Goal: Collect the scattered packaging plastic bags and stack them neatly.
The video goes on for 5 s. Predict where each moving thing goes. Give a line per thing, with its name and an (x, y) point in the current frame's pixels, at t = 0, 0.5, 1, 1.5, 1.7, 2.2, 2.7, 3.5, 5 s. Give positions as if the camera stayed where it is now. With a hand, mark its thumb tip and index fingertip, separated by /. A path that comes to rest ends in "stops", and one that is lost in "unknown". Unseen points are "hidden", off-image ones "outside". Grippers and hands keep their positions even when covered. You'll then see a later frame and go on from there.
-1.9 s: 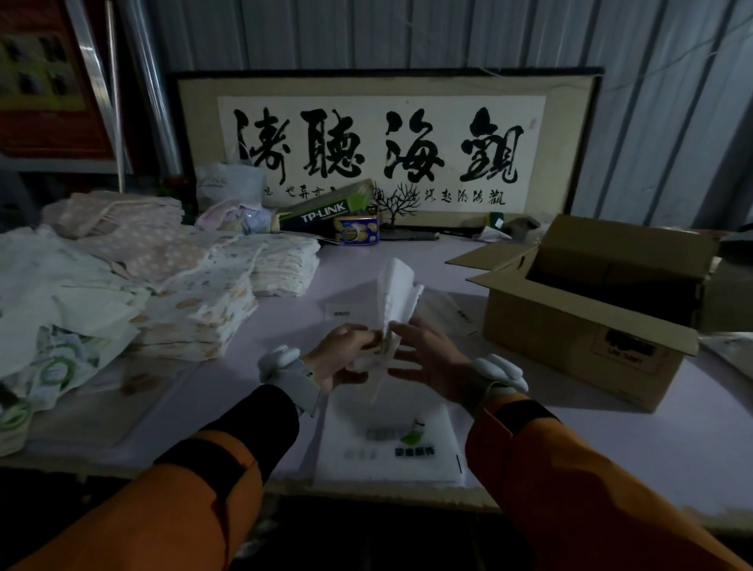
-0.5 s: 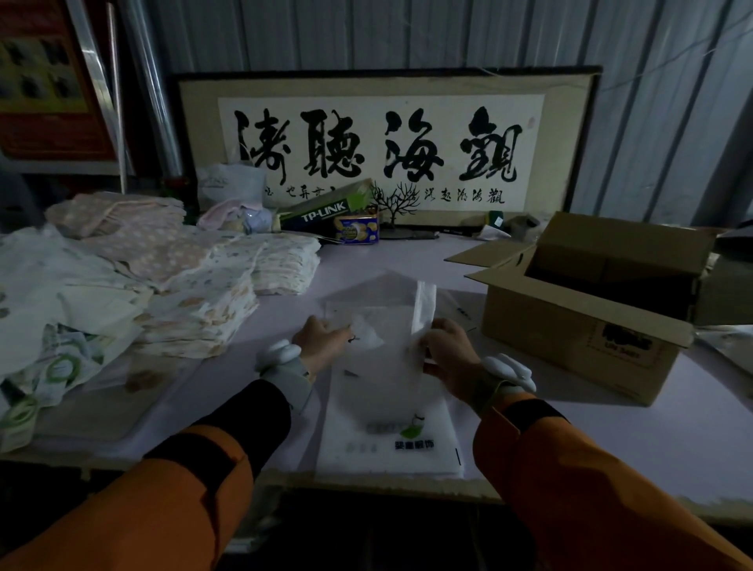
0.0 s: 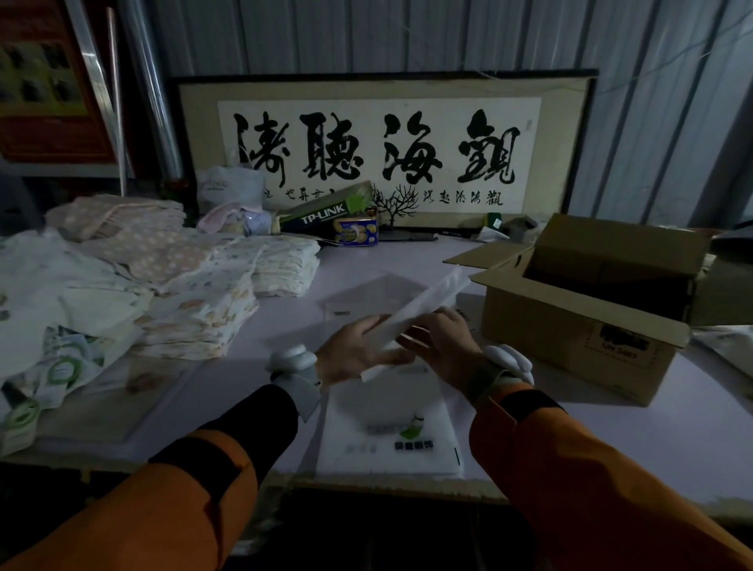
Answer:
translucent printed plastic bag: (406, 324) (395, 349) (387, 333) (391, 345) (387, 353) (384, 366) (386, 399) (387, 413) (391, 418)
left hand: (411, 351)/(406, 329) (374, 322)/(382, 324) (356, 292)/(361, 301) (349, 276)/(376, 290) (352, 302)/(350, 314) (342, 323)/(343, 332) (342, 379)/(331, 382) (338, 387)/(333, 380) (326, 353)/(322, 365)
right hand: (411, 322)/(406, 309) (421, 314)/(439, 300) (400, 314)/(419, 290) (407, 308)/(394, 314) (423, 298)/(407, 298) (426, 309)/(416, 313) (427, 373)/(431, 364) (440, 379)/(443, 368) (418, 346)/(419, 342)

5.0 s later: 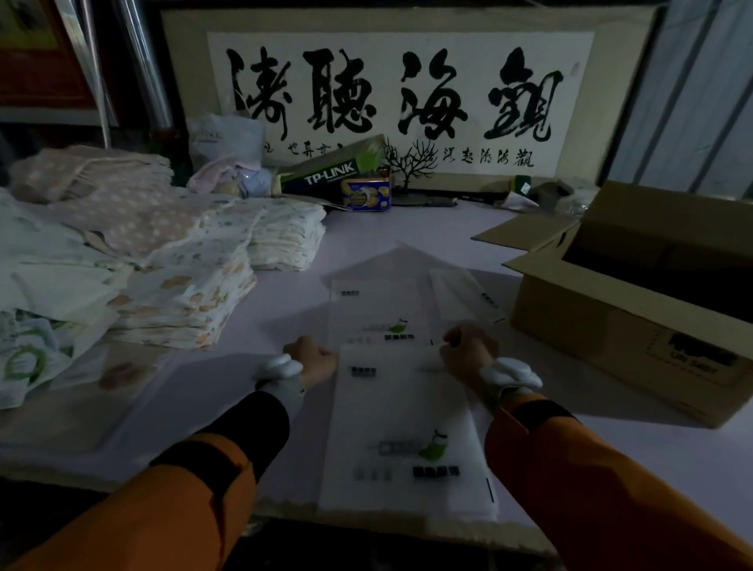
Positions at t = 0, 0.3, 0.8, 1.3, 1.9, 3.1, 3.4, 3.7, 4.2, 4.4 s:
translucent printed plastic bag: (376, 312) (376, 312) (376, 315) (377, 291) (399, 334) (404, 424) (405, 424) (401, 413) hidden hidden
stack of white printed plastic bags: (405, 430) (405, 430) (405, 430) (405, 430) (405, 430) (405, 430) (405, 430) (400, 417) stops
left hand: (331, 351)/(327, 363) (340, 335)/(329, 338) (349, 327)/(332, 321) (337, 280)/(335, 273) (341, 302)/(342, 306) (344, 419)/(332, 419) (351, 414)/(341, 401) (344, 405)/(338, 391) (349, 364)/(338, 363) (368, 347)/(360, 339)
right hand: (440, 345)/(441, 340) (427, 324)/(438, 324) (405, 325)/(417, 319) (408, 284)/(411, 267) (448, 300)/(452, 293) (461, 419)/(474, 428) (460, 417)/(471, 419) (457, 408)/(469, 414) (453, 376)/(471, 385) (464, 357)/(478, 361)

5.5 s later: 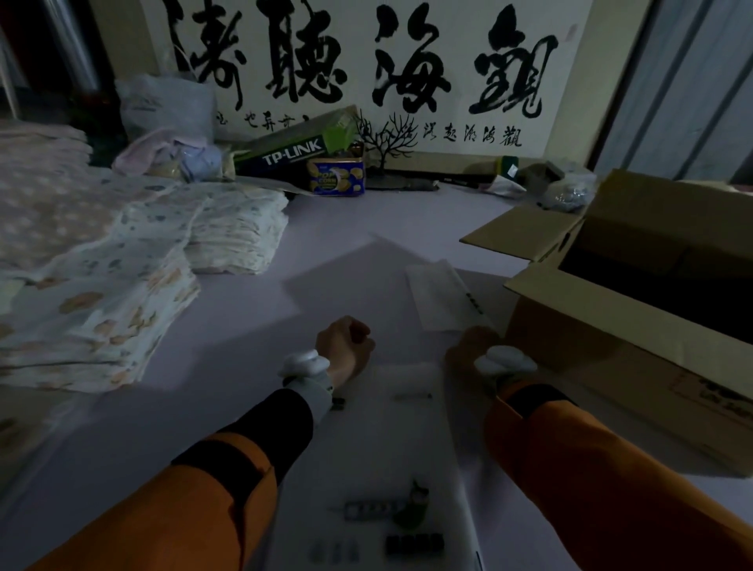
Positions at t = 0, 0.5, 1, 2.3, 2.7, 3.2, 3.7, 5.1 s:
translucent printed plastic bag: (445, 297) (441, 296) (437, 296) (374, 313) (380, 354) (374, 361) (382, 367) (377, 436)
left hand: (371, 335)/(365, 327) (374, 332)/(369, 325) (374, 337)/(373, 331) (317, 315)/(248, 314) (305, 376)/(277, 343) (287, 355)/(301, 344) (283, 338)/(294, 334) (319, 419)/(313, 407)

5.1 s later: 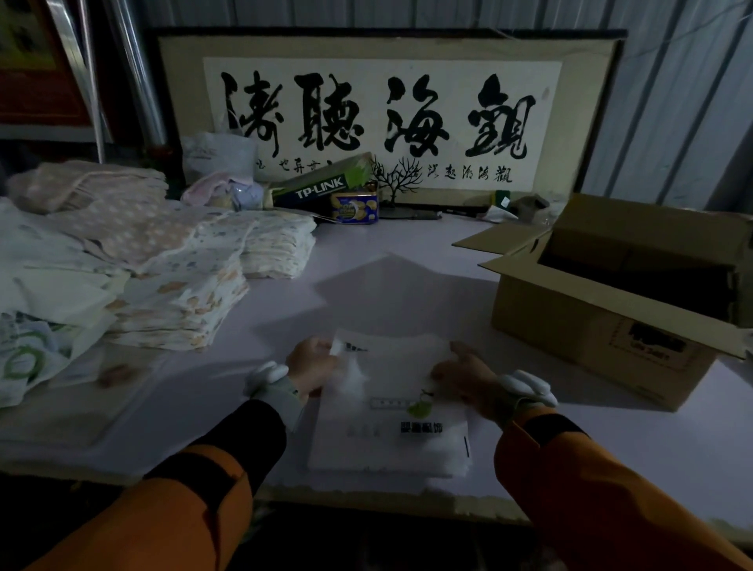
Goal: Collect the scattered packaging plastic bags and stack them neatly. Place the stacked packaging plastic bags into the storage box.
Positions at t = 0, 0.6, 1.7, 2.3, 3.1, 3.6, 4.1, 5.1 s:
stack of white printed plastic bags: (389, 418) (389, 418) (387, 402) (387, 411) (390, 422) (388, 421) (392, 418) (393, 395)
left hand: (347, 357)/(342, 351) (334, 373)/(331, 361) (335, 369)/(321, 361) (337, 381)/(328, 395) (347, 408)/(330, 405) (342, 408)/(328, 403) (315, 379)/(338, 379) (346, 401)/(339, 402)
right hand: (431, 367)/(438, 349) (434, 360)/(443, 365) (438, 367)/(451, 369) (437, 380)/(446, 391) (438, 427)/(445, 429) (438, 442)/(448, 429) (439, 451)/(453, 439) (444, 388)/(460, 406)

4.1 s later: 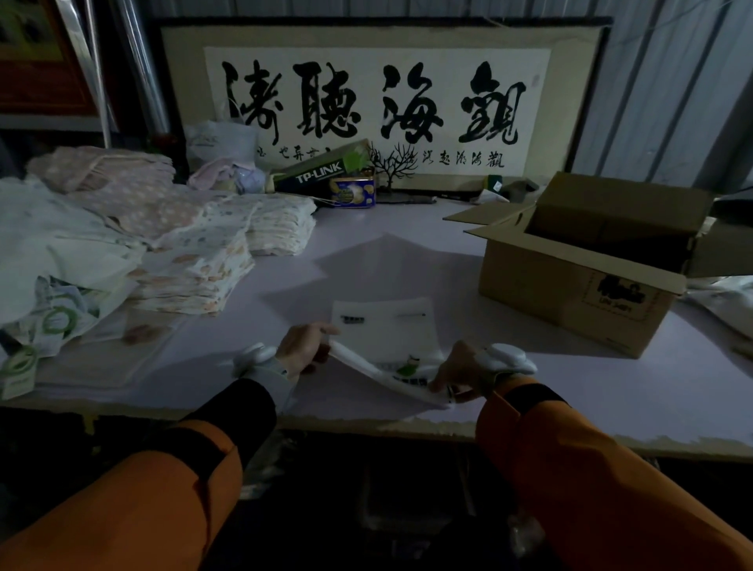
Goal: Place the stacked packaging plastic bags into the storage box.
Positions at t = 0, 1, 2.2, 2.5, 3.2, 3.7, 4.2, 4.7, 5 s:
stack of white printed plastic bags: (386, 351) (389, 340) (385, 326) (386, 328) (387, 326) (387, 326) (382, 326) (383, 323) (384, 319)
left hand: (319, 329)/(339, 331) (346, 350)/(340, 353) (344, 318)/(335, 326) (345, 319)/(332, 316) (368, 328)/(341, 306) (369, 338)/(343, 309) (362, 325)/(349, 324) (370, 317)/(356, 323) (369, 315)/(365, 318)
right hand: (427, 388)/(440, 379) (433, 339)/(447, 354) (424, 320)/(438, 332) (429, 324)/(449, 327) (412, 326)/(442, 306) (408, 332)/(439, 304) stops

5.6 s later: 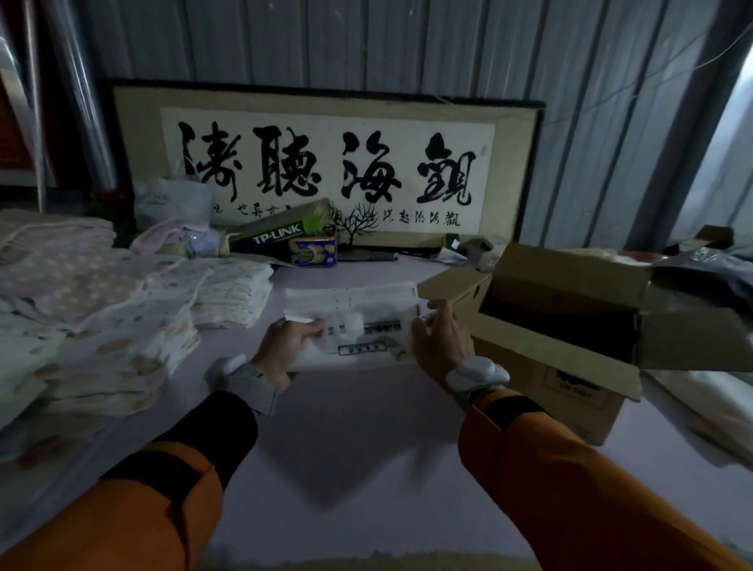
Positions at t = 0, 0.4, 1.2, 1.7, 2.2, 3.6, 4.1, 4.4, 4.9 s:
stack of white printed plastic bags: (355, 327) (395, 293) (400, 287) (378, 285) (363, 301) (373, 382) stops
open cardboard box: (553, 339) (561, 329) (524, 341) (434, 347) (396, 370) (378, 386) (378, 386) (371, 379) (370, 377)
left hand: (323, 317)/(327, 332) (363, 292)/(368, 297) (373, 288)/(373, 281) (349, 281)/(344, 279) (333, 292)/(324, 295) (344, 351)/(332, 346) (336, 327)/(322, 318) (304, 313)/(302, 314) (251, 336)/(219, 324)
right hand: (414, 318)/(427, 305) (475, 308)/(487, 299) (450, 339)/(455, 329) (377, 359)/(384, 335) (335, 389)/(343, 363) unknown

